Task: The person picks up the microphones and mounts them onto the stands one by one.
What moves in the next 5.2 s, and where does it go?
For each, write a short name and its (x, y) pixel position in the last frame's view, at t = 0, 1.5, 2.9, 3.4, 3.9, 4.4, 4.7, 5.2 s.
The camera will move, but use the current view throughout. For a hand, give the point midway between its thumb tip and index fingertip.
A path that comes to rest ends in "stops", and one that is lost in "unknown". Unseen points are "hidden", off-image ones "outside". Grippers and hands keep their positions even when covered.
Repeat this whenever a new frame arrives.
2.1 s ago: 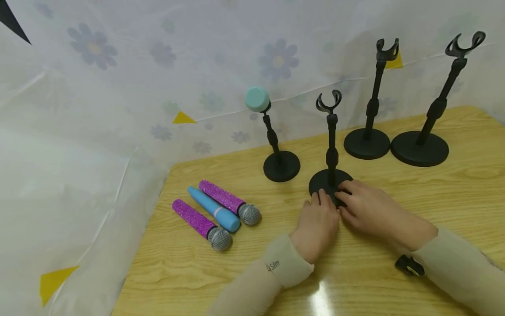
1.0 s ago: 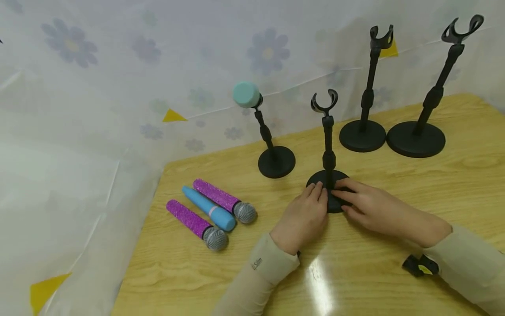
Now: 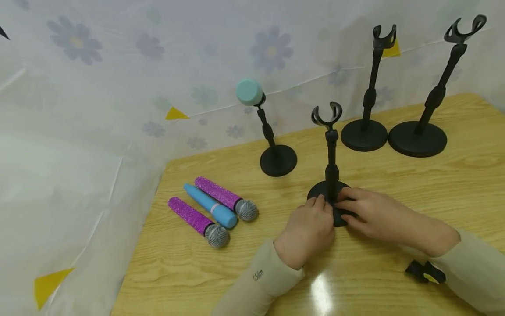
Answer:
purple glitter microphone: (226, 198) (226, 198) (231, 196) (232, 194) (243, 185) (266, 164) (273, 150) (291, 121)
left hand: (329, 211) (276, 201) (238, 197) (239, 197) (246, 187) (270, 166) (277, 152) (294, 119)

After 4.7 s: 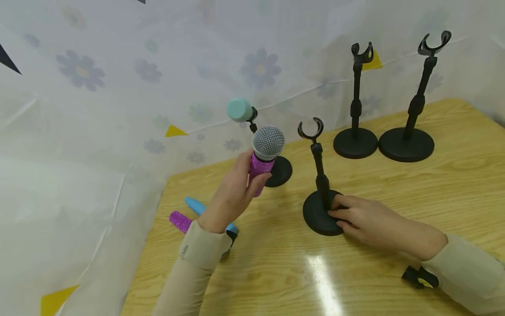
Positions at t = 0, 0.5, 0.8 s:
purple glitter microphone: (263, 162) (276, 134) (283, 117)
left hand: (267, 163) (279, 132) (288, 115)
right hand: (335, 220) (333, 220) (324, 186)

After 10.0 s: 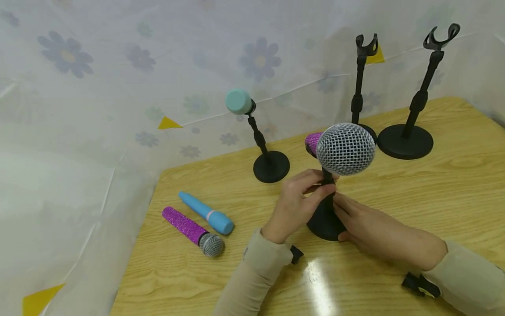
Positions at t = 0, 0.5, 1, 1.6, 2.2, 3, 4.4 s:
left hand: (338, 184) (338, 183) (338, 185) (336, 186) (340, 188) (340, 190) (328, 221)

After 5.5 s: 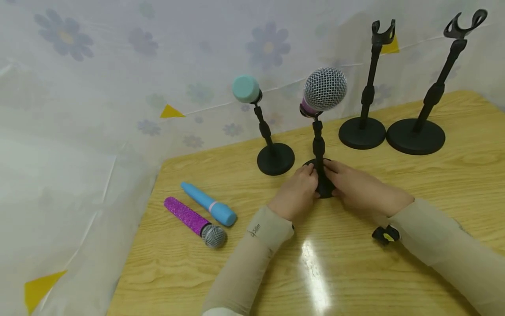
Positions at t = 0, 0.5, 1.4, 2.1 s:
black microphone stand: (319, 147) (313, 133) (309, 118) (306, 115)
black stand with teal microphone: (264, 128) (264, 128) (258, 129) (246, 132)
left hand: (321, 183) (317, 174) (315, 157) (310, 151)
right hand: (329, 179) (324, 166) (321, 150) (323, 147)

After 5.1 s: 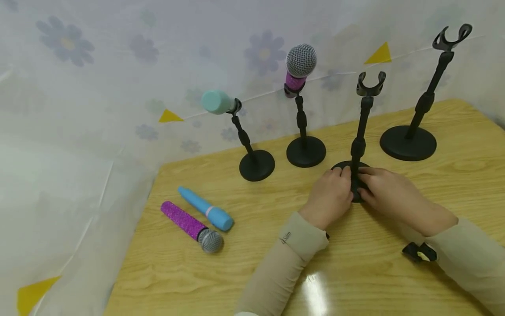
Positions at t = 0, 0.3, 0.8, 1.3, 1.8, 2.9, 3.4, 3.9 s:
black microphone stand: (358, 147) (358, 148) (338, 164) (325, 173) (325, 173) (319, 183) stops
left hand: (351, 178) (353, 186) (336, 202) (323, 206) (321, 205) (315, 222) (263, 217) (205, 208)
right hand: (361, 183) (360, 185) (343, 198) (333, 208) (333, 209) (331, 220) stops

